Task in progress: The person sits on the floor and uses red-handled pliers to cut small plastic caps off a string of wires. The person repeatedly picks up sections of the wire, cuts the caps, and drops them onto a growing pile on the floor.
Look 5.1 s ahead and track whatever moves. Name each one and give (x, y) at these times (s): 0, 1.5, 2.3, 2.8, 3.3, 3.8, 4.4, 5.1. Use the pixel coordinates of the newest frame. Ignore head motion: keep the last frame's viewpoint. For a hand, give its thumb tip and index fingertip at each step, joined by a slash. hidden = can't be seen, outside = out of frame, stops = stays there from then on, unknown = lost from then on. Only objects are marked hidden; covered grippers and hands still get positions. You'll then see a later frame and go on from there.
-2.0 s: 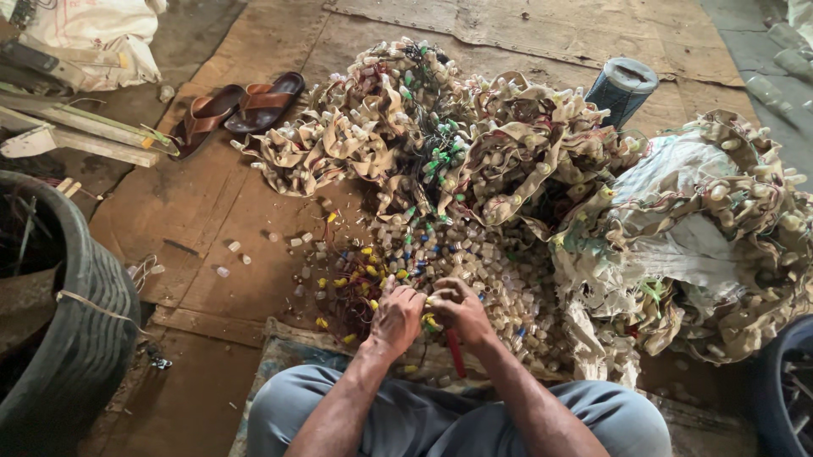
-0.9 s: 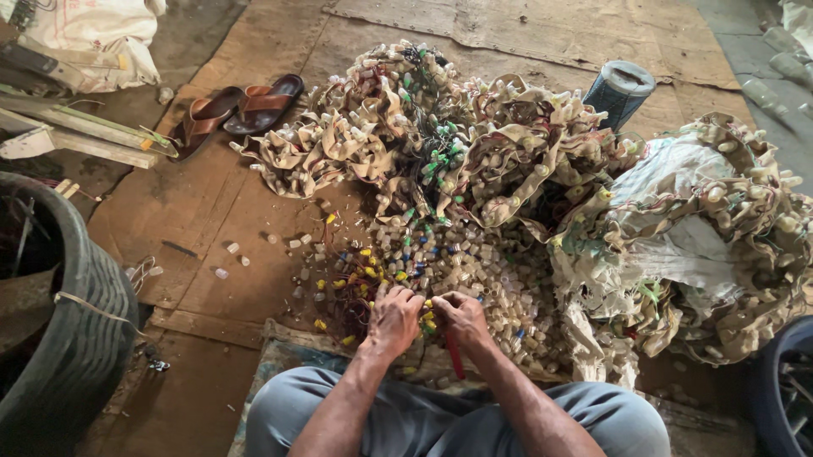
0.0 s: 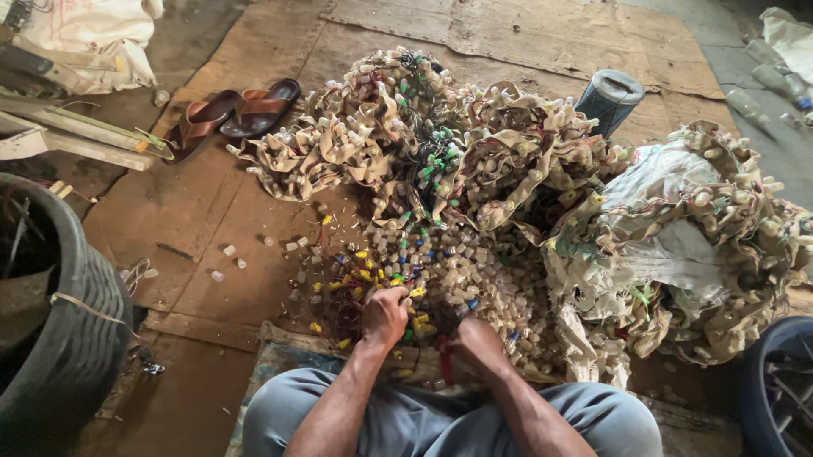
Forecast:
red-handled pliers: (443, 345) (440, 323) (453, 314) (457, 343) stops
left hand: (410, 301)/(407, 295) (401, 289)/(396, 281) (414, 315)/(418, 311) (414, 311)/(419, 304) (424, 308)/(430, 301) (420, 307)/(426, 303) (423, 305)/(425, 301) (407, 305)/(408, 286)
right hand: (447, 344)/(458, 343) (439, 343)/(449, 343) (456, 330)/(460, 338) (442, 301)/(441, 306) (445, 296)/(439, 306) (442, 309)/(440, 299) (454, 301)/(455, 288) (450, 293)/(445, 300)

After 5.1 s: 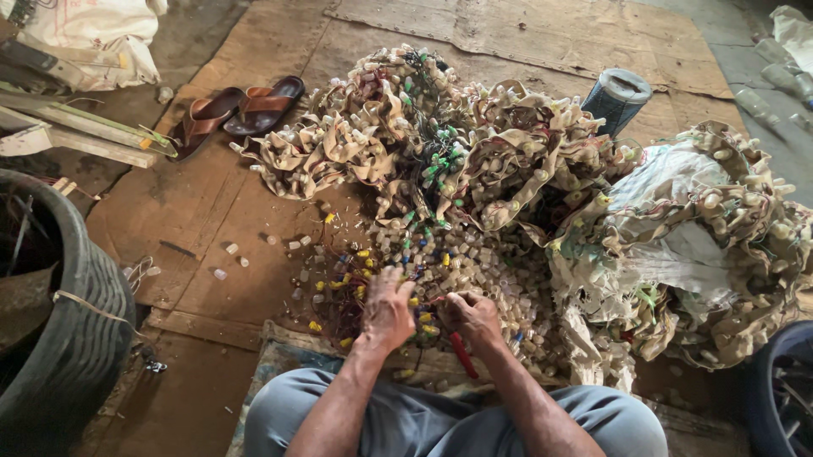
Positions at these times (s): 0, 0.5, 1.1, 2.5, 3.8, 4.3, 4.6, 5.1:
red-handled pliers: (457, 344) (455, 344) (433, 325) (458, 304) (458, 343) stops
left hand: (408, 307)/(408, 288) (424, 300)/(422, 296) (397, 276)/(397, 276) (421, 297)/(421, 284) (416, 319)/(427, 309) (415, 313)/(425, 302) (413, 316)/(425, 303) (412, 320)/(413, 292)
right hand: (450, 295)/(446, 303) (459, 343)/(467, 340) (448, 354)/(439, 342) (457, 310)/(456, 321) (438, 310)/(434, 313) (447, 303)/(449, 293) (444, 306)/(439, 303) (450, 301)/(444, 299)

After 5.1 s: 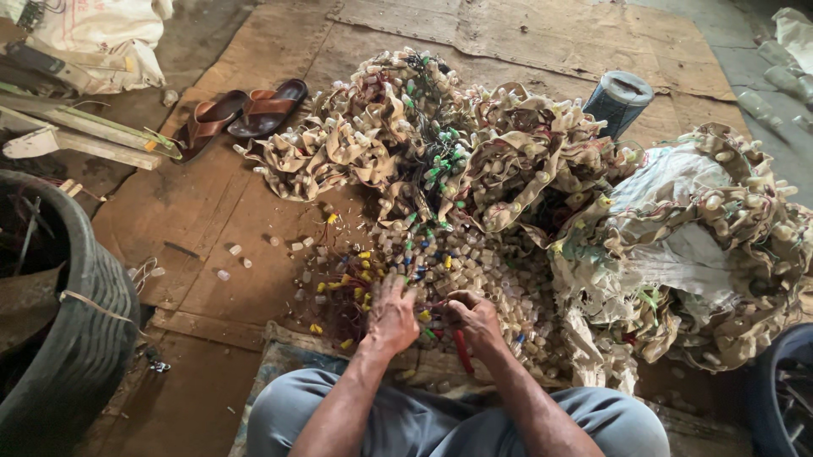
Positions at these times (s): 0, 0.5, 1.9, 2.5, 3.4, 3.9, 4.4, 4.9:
red-handled pliers: (460, 341) (459, 342) (436, 328) (464, 312) (454, 330) (453, 343) (460, 358) (460, 358)
wire string with yellow plastic caps: (360, 296) (363, 295) (351, 296) (352, 299) (353, 295) (359, 301) (333, 307) (361, 319)
left hand: (414, 319)/(415, 291) (424, 301)/(422, 303) (405, 287)/(403, 279) (400, 284)/(400, 280) (402, 319)/(398, 311) (398, 304)/(397, 294) (369, 290)/(368, 282) (423, 334)/(430, 326)
right hand: (452, 301)/(446, 298) (458, 324)/(472, 311) (446, 362)/(436, 345) (454, 310)/(452, 326) (465, 335)/(469, 331) (455, 329)/(468, 317) (445, 326)/(450, 313) (442, 313)/(438, 324)

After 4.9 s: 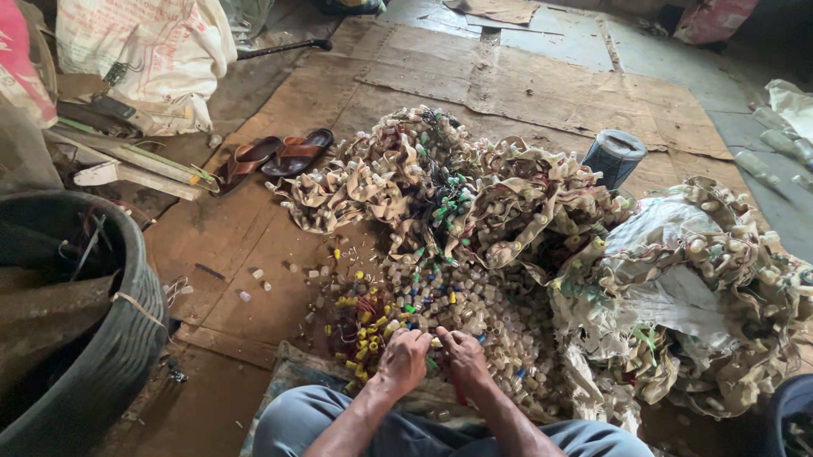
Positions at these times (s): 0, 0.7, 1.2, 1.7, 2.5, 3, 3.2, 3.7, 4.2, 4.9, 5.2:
red-handled pliers: (456, 378) (456, 378) (456, 378) (456, 378) (456, 378) (456, 378) (456, 368) (447, 338) (432, 354) (432, 344) (447, 338)
wire string with yellow plastic caps: (365, 333) (363, 326) (363, 325) (365, 325) (368, 322) (366, 324) (363, 325) (352, 320) stops
left hand: (421, 348)/(428, 340) (419, 345)/(425, 341) (418, 343)/(425, 336) (419, 344)/(425, 334) (419, 349)/(428, 331) (426, 339)/(425, 333) (421, 331)/(420, 328) (404, 312)/(403, 309) stops
right hand: (440, 330)/(436, 341) (440, 339)/(437, 335) (458, 333)/(452, 319) (435, 336)/(432, 335) (436, 341)/(432, 338) (445, 343)/(446, 330) (469, 369)/(473, 356) (450, 371)/(448, 354) (439, 383)/(440, 367) (436, 367)/(439, 357) (439, 349)/(440, 361)

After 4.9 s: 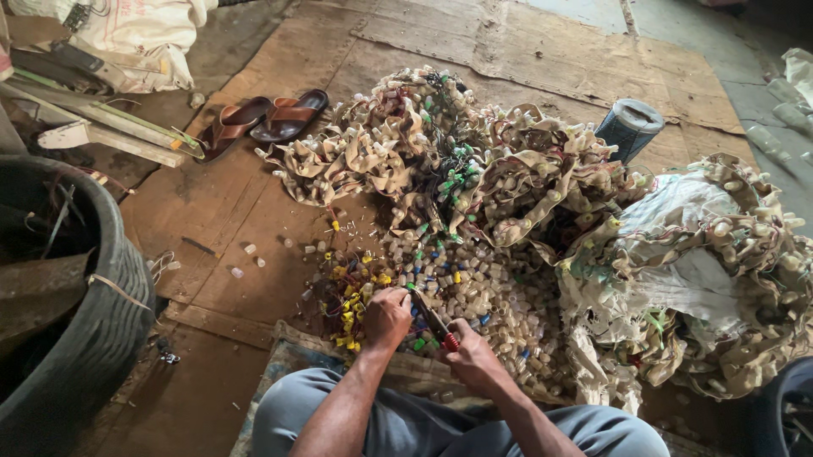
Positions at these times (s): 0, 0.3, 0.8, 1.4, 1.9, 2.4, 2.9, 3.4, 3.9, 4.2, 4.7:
red-handled pliers: (442, 331) (457, 325) (464, 325) (456, 346) stops
left hand: (410, 295)/(407, 291) (406, 296)/(406, 294) (411, 306)/(415, 292) (355, 278)/(357, 270) (432, 329)/(443, 311) (431, 312)/(431, 311) (429, 308)/(429, 303) (428, 306)/(428, 303) (423, 309)/(425, 307) (425, 313)/(430, 297) (427, 311)/(428, 308)
right hand: (443, 353)/(447, 343) (447, 335)/(447, 346) (464, 336)/(464, 338) (378, 370)/(367, 361) (445, 317)/(441, 319) (451, 307)/(447, 304) (445, 306)/(440, 306) (453, 306)/(455, 293) (446, 304)/(439, 303) (439, 313)/(435, 307) (446, 315)/(446, 301)

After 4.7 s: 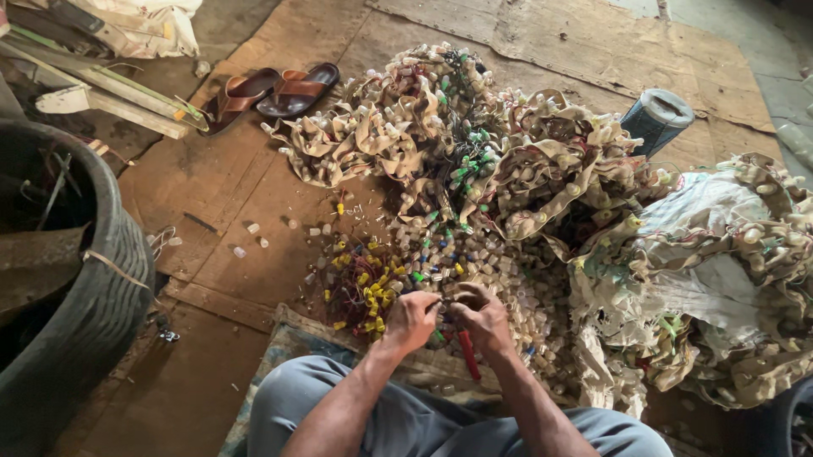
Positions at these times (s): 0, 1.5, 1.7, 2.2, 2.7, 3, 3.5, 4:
red-handled pliers: (466, 343) (442, 332) (444, 331) (447, 334) (442, 327) (480, 323) (477, 325) (497, 350)
wire string with yellow plastic caps: (367, 288) (360, 286) (360, 285) (361, 286) (361, 286) (362, 286) (359, 283) (382, 300)
left hand: (438, 305)/(439, 301) (412, 279)/(410, 274) (413, 279)/(411, 276) (413, 284)/(413, 280) (414, 281)/(411, 274) (423, 286)/(425, 286) (419, 300)/(421, 292) (354, 271)/(351, 265)
right hand: (457, 309)/(458, 294) (450, 363)/(443, 345) (450, 362)/(444, 344) (451, 363)/(449, 347) (438, 344)/(438, 350) (464, 318)/(470, 336) (472, 337)/(471, 338) (457, 324)/(454, 314)

